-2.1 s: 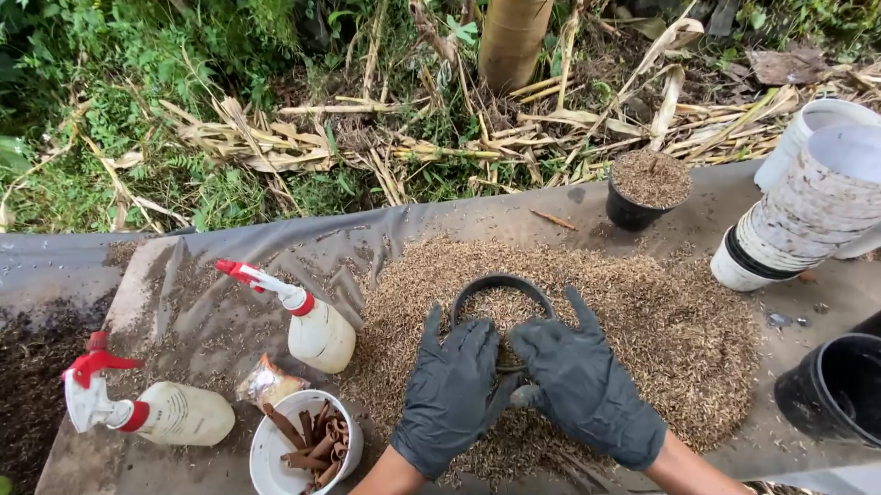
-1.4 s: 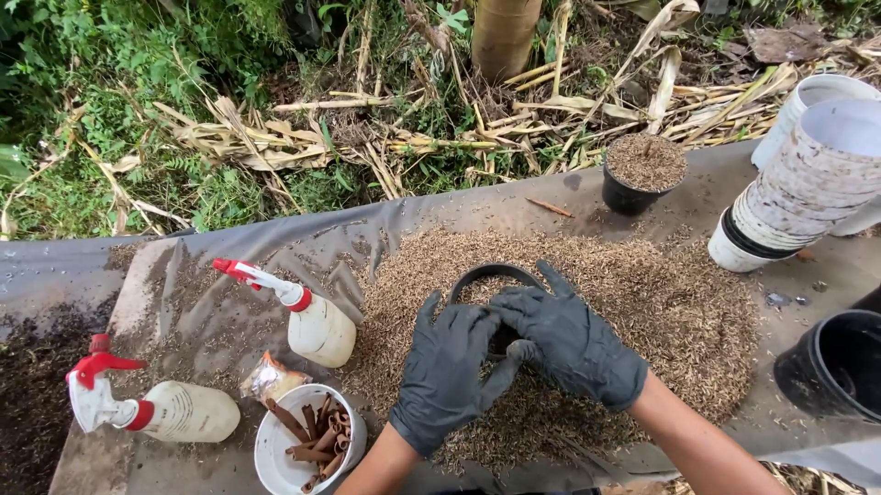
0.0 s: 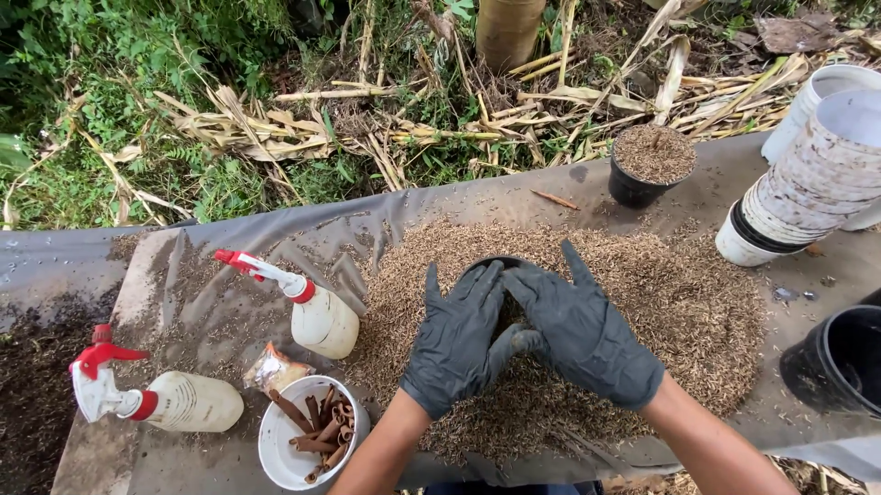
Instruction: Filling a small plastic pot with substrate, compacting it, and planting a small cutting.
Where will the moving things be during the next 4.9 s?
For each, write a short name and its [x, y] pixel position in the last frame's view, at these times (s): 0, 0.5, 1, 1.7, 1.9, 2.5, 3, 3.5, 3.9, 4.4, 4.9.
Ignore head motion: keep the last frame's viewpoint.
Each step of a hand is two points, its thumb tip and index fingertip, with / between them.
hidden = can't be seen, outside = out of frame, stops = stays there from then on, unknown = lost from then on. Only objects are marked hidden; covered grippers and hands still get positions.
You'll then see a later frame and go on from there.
left hand: [522, 327]/[510, 278] [522, 331]/[497, 283] [515, 354]/[494, 326] [504, 337]/[456, 280] [502, 344]/[451, 286] [505, 345]/[457, 287] [443, 308]/[435, 274] [438, 311]/[432, 282] [434, 313]/[424, 287] [354, 373]/[334, 339] [275, 402]/[262, 394]
right hand: [502, 362]/[499, 277] [512, 344]/[509, 289] [507, 365]/[505, 316] [552, 321]/[562, 270] [550, 314]/[549, 275] [552, 312]/[553, 280] [562, 339]/[573, 290] [549, 343]/[552, 299] stops

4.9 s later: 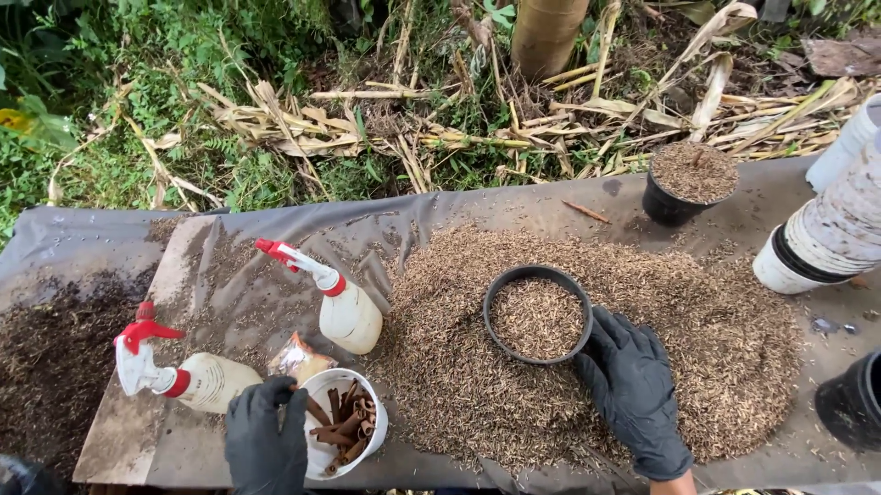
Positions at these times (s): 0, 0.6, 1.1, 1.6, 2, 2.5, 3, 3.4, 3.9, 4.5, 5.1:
brown cinnamon-like stick cutting: [312, 407] [463, 324] [537, 297] [546, 298] [545, 274] [554, 287] [549, 295] [542, 292] [533, 289] [530, 297] hidden
left hand: [303, 394]/[291, 385] [439, 328]/[429, 308] [530, 291]/[525, 271] [538, 283]/[542, 263] [518, 281]/[502, 226] [567, 353]/[506, 266] [565, 353]/[511, 268] [567, 351]/[515, 267] stops
right hand: [576, 355]/[581, 316] [580, 357]/[586, 315] [582, 359]/[587, 316] [602, 324]/[618, 277] [535, 272]/[543, 221] [569, 235]/[558, 276] [544, 259]/[546, 301] [538, 268]/[547, 304] [533, 271]/[530, 301] [526, 271]/[520, 301] [526, 315]/[508, 296]

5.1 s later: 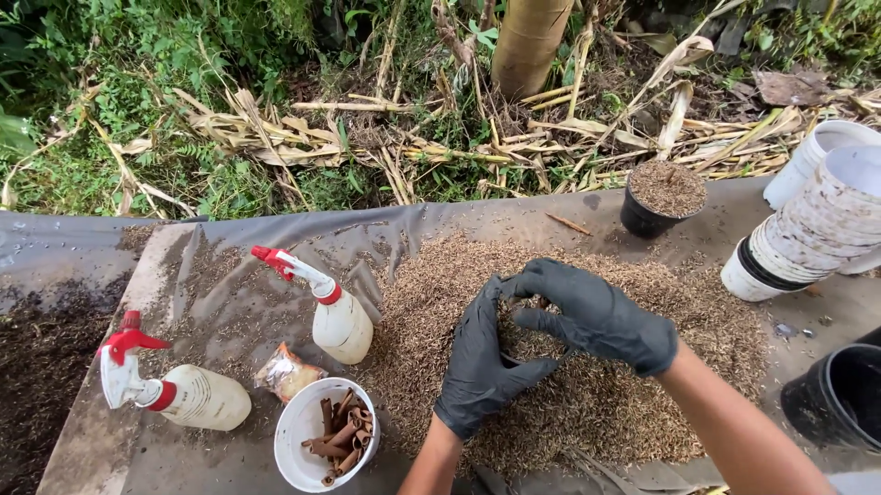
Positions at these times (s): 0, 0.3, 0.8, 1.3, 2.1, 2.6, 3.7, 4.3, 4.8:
left hand: [556, 358]/[512, 275] [561, 354]/[516, 273] [564, 356]/[519, 271] [560, 359]/[513, 275] [555, 359]/[500, 277] [559, 356]/[511, 274] [560, 365]/[509, 280] [551, 366]/[524, 300] [550, 374]/[532, 325]
right hand: [518, 320]/[500, 303] [540, 313]/[525, 318] [542, 307]/[545, 316] [539, 310]/[538, 319] [532, 313]/[521, 315] [537, 307]/[530, 316] [540, 310]/[506, 299] [556, 365]/[547, 301] [549, 382]/[535, 330]

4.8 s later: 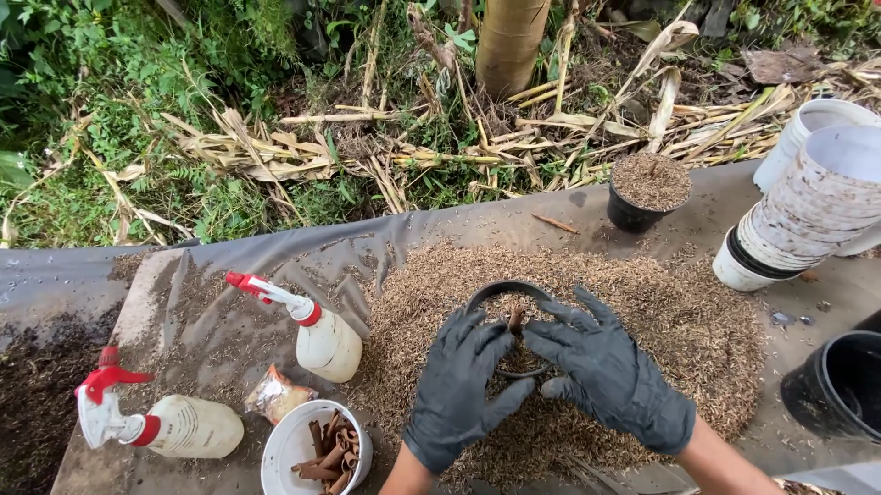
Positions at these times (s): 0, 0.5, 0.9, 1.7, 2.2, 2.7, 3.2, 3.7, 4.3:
left hand: [531, 380]/[513, 330] [533, 386]/[512, 323] [526, 355]/[509, 302] [539, 366]/[525, 298] [543, 368]/[527, 300] [531, 366]/[532, 305] [524, 369]/[505, 306] [522, 377]/[503, 354] [515, 375]/[514, 363]
right hand: [535, 386]/[519, 335] [568, 354]/[524, 324] [540, 343]/[514, 308] [548, 374]/[514, 317] [542, 366]/[518, 311] [536, 377]/[521, 316] [532, 374]/[522, 327] [546, 367]/[531, 354] [542, 372]/[528, 359]

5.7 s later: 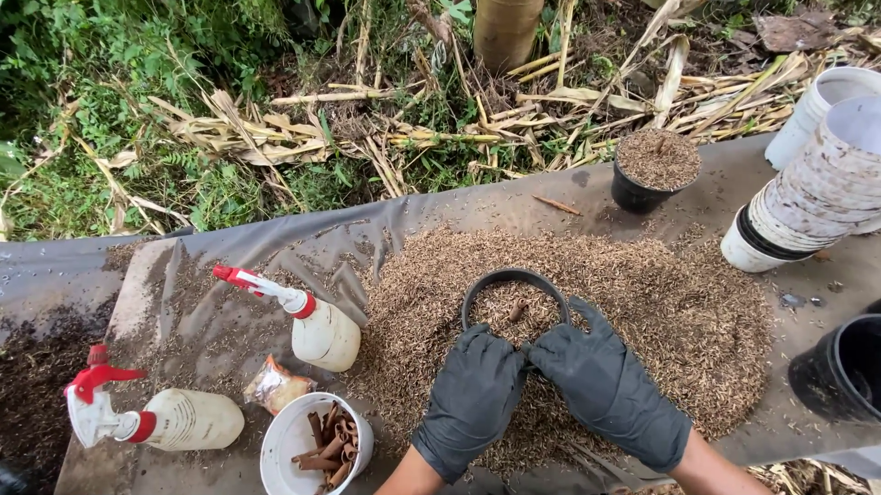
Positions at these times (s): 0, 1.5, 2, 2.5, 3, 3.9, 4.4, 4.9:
left hand: [524, 367]/[519, 352] [531, 371]/[525, 344] [524, 357]/[495, 323] [518, 350]/[496, 321] [529, 338]/[501, 281] [534, 345]/[521, 289] [519, 352]/[497, 312] [550, 377]/[499, 290]
right hand: [548, 364]/[530, 351] [538, 367]/[521, 345] [535, 372]/[532, 311] [535, 378]/[521, 312] [533, 367]/[519, 294] [520, 376]/[497, 307] [525, 377]/[515, 310] [561, 341]/[519, 298]

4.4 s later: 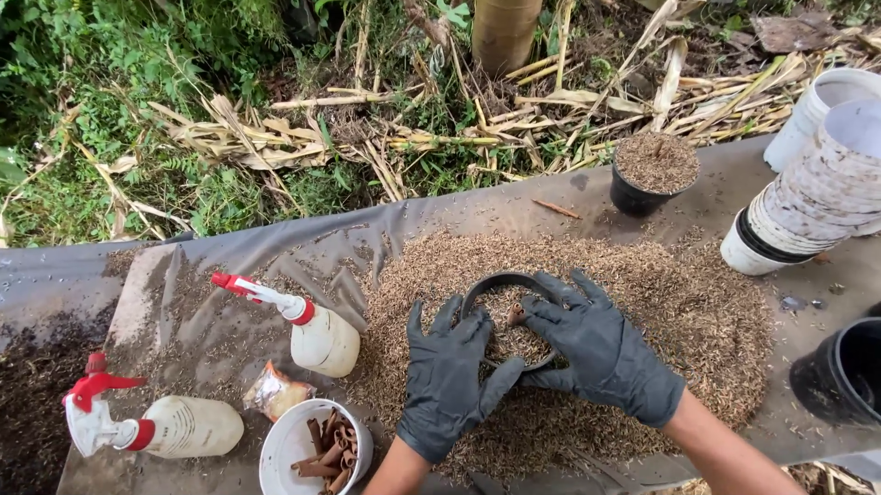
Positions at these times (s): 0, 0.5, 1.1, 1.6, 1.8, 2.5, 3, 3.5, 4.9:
left hand: [517, 358]/[496, 317] [549, 383]/[498, 295] [537, 370]/[503, 320] [533, 372]/[506, 332] [525, 369]/[509, 350] [525, 369]/[508, 363] [531, 375]/[504, 352] [523, 358]/[495, 326] [527, 369]/[506, 339]
right hand: [524, 382]/[513, 315] [561, 346]/[518, 302] [533, 379]/[521, 318] [529, 377]/[514, 323] [528, 366]/[511, 334] [528, 356]/[527, 356] [525, 370]/[523, 339] [534, 370]/[529, 312] [532, 381]/[518, 329]

